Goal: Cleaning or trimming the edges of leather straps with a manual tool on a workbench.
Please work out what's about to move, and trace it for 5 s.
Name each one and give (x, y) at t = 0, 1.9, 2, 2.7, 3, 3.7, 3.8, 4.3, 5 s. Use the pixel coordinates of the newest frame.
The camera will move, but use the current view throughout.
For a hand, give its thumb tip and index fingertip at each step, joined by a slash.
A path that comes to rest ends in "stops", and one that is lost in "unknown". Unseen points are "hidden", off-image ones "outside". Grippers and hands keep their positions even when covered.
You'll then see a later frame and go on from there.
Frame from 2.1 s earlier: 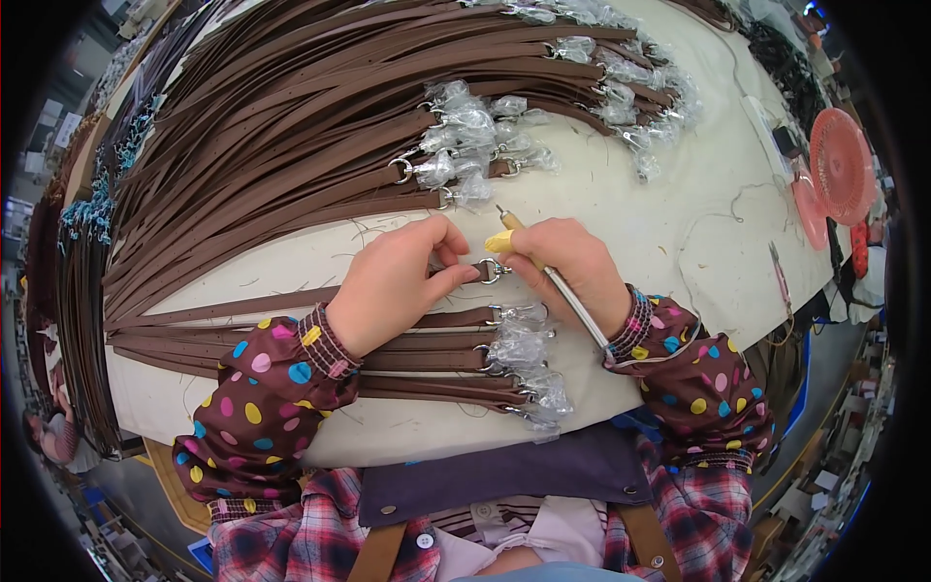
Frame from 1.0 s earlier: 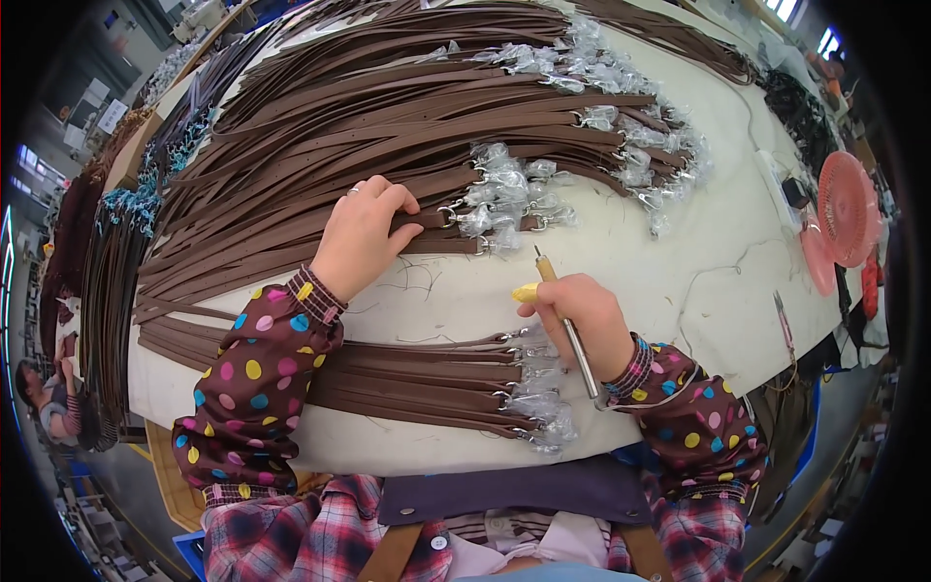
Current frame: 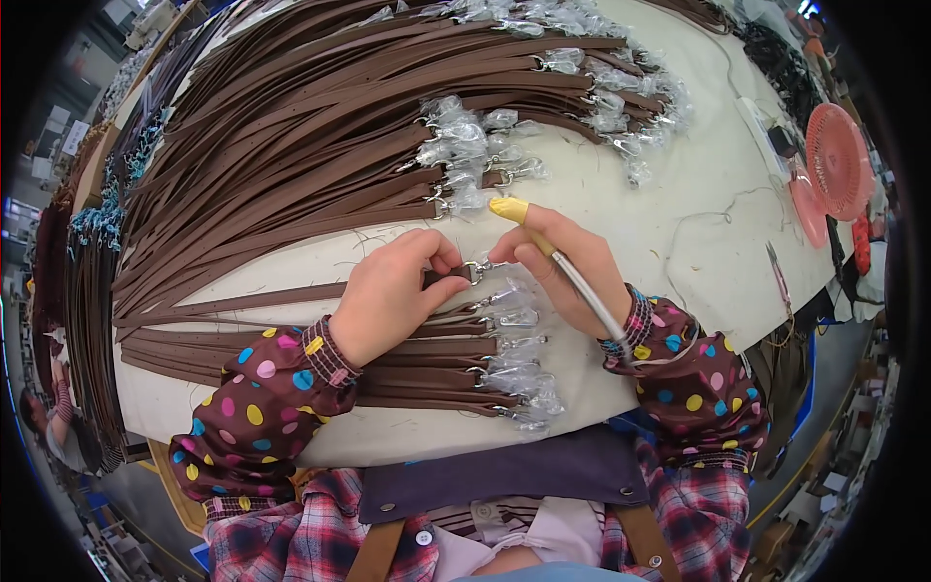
corded heat pen with silver handle: (570, 272) (535, 248) (535, 248) (540, 241) (540, 241) (554, 272) (545, 280) (541, 279) (556, 216)
left hand: (463, 287)/(449, 268) (446, 269)/(433, 270) unknown
right hand: (510, 258)/(502, 222) (465, 273)/(488, 258) (465, 273)/(488, 258) (467, 263)/(492, 250) (466, 262)/(491, 251) (486, 259)/(493, 240) (498, 266)/(497, 245) (497, 268)/(491, 248) (493, 241)/(493, 237)

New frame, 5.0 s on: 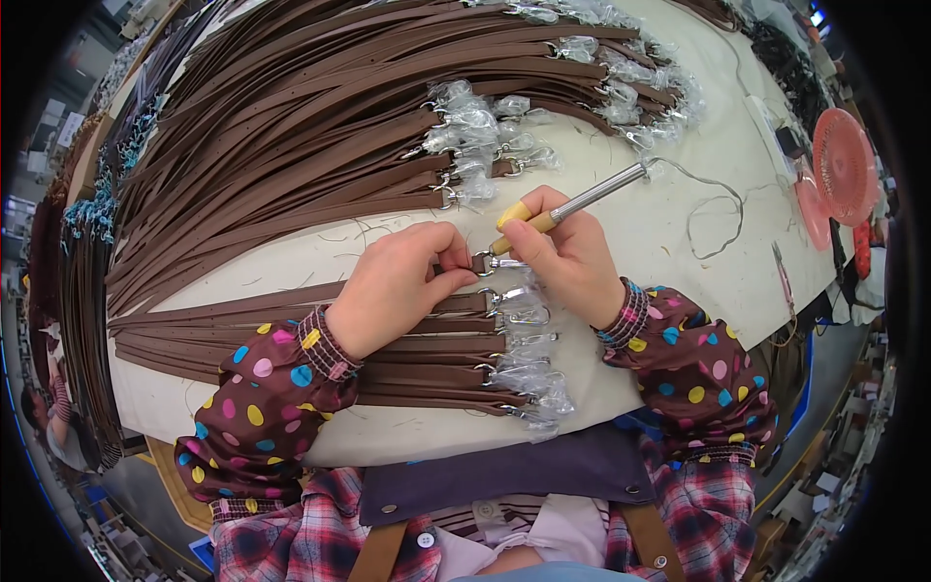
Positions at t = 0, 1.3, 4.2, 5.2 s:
corded heat pen with silver handle: (570, 208) (553, 229) stops
left hand: (467, 281)/(456, 262) (458, 261)/(439, 265) (447, 239)/(438, 243) (446, 241)/(437, 243)
right hand: (506, 232)/(505, 228) (482, 259)/(502, 246) (481, 247)/(501, 237) (481, 248)/(499, 238)

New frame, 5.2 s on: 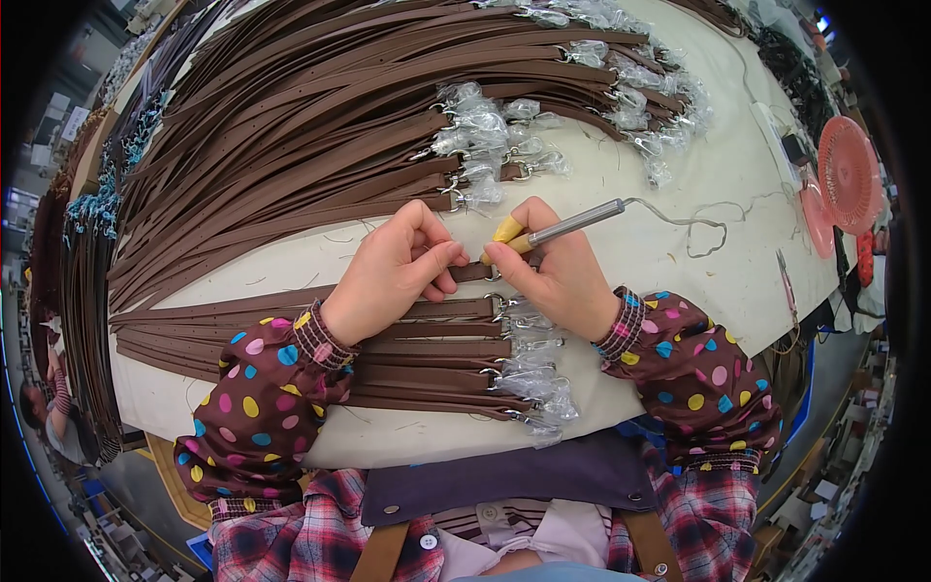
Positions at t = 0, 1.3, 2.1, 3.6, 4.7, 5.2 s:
corded heat pen with silver handle: (559, 228) (560, 292) (568, 273) (569, 216) stops
brown leather strap with metal clasp: (294, 297) (298, 312) (253, 302) stops
brown leather strap with metal clasp: (303, 220) (303, 220) (280, 237) (301, 269) stops
left hand: (453, 243)/(444, 244) (446, 402)/(472, 297) (420, 235)/(413, 211) (463, 235)/(449, 236) stops
right hand: (488, 250)/(506, 240) (515, 306)/(512, 281) (521, 277)/(521, 248) (491, 242)/(512, 224) (487, 237)/(512, 221) (493, 233)/(516, 218)

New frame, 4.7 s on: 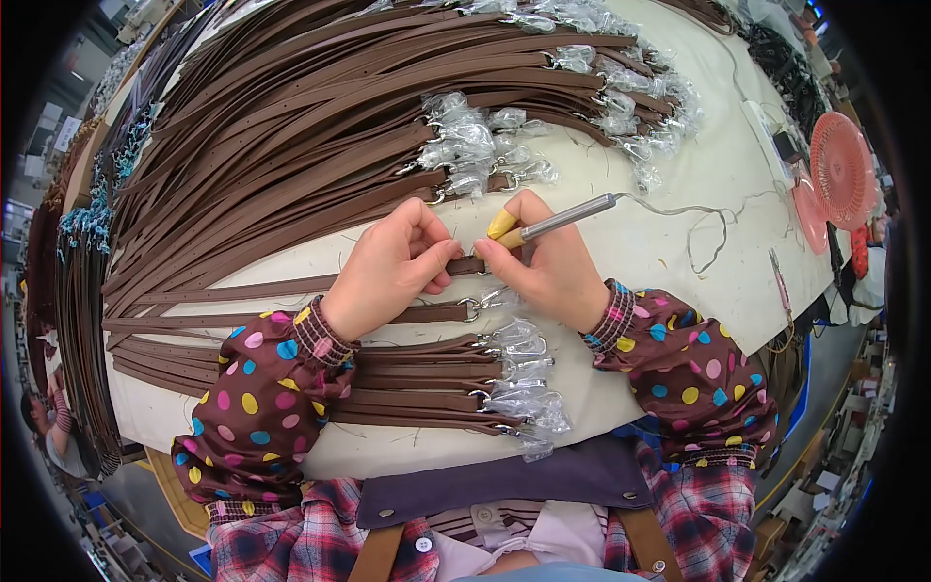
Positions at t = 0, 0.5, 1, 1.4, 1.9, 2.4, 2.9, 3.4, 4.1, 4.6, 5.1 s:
corded heat pen with silver handle: (550, 224) (557, 224) (586, 216) (556, 233) (550, 235) (555, 249) (559, 263) (546, 278) (559, 230) (553, 236) (552, 235)
left hand: (455, 243)/(441, 245) (454, 240)/(440, 242) (471, 278)/(467, 258) (457, 247)/(445, 247) (457, 248)/(443, 248) (457, 248)/(443, 247) (461, 272)/(440, 252) (446, 286)/(436, 275) (453, 270)/(439, 266) stops
right hand: (478, 248)/(502, 232) (484, 245)/(506, 228) (512, 227)/(532, 218) (481, 259)/(503, 245) (479, 260)/(502, 246) unknown

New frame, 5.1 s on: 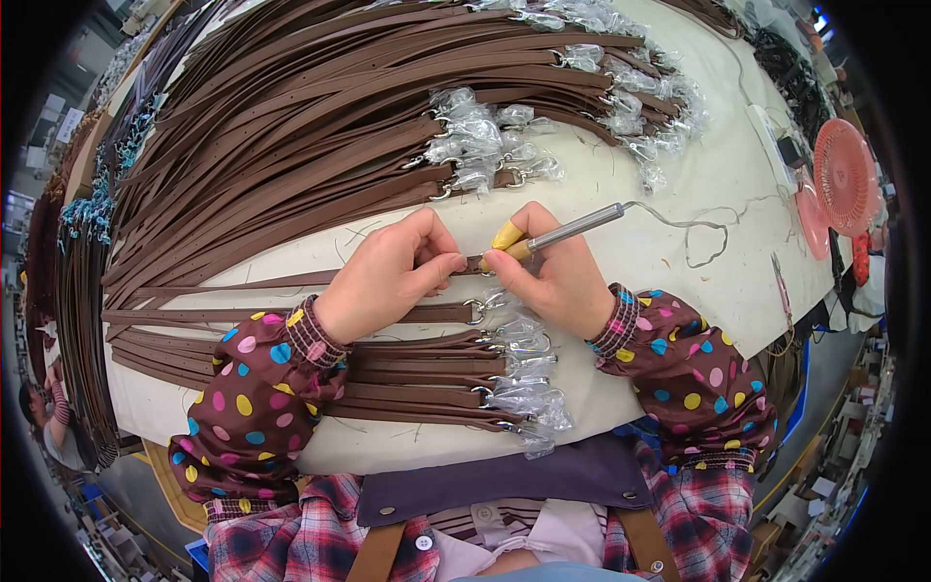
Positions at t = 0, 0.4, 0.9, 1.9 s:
corded heat pen with silver handle: (557, 233) (557, 233) (578, 226) (558, 230)
left hand: (461, 261)/(444, 260) (459, 260)/(443, 259) (477, 259)/(469, 240) (455, 237)/(446, 239)
right hand: (488, 260)/(506, 245) (487, 258)/(504, 244) (508, 240)/(525, 230) (488, 250)/(506, 235)

